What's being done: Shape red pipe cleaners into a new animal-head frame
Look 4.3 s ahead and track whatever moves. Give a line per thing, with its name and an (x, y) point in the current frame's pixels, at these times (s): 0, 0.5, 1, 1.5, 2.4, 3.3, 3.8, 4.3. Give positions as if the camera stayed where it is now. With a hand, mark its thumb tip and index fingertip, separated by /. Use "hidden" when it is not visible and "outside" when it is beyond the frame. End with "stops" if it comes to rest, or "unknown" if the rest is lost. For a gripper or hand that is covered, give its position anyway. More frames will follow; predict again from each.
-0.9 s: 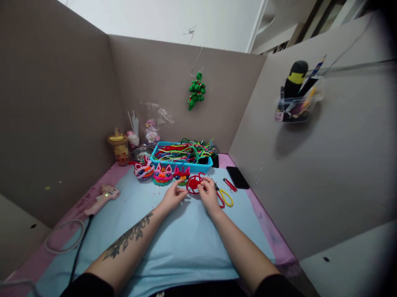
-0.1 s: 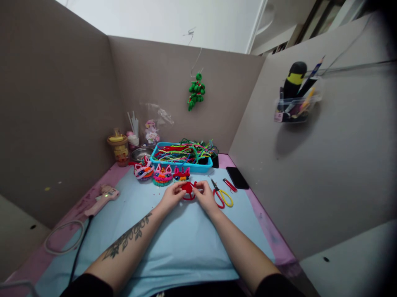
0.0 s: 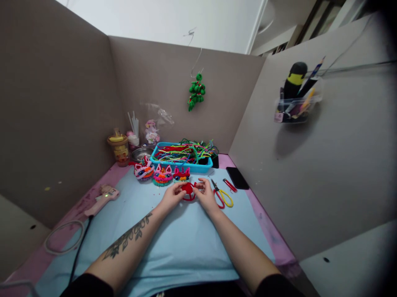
right hand: (194, 188)/(198, 180) (195, 190)/(191, 186) (197, 191)/(193, 190) (199, 188)/(196, 188) (194, 190)/(193, 190) (189, 197)/(193, 186) (188, 197)/(192, 182) (192, 191)/(193, 192)

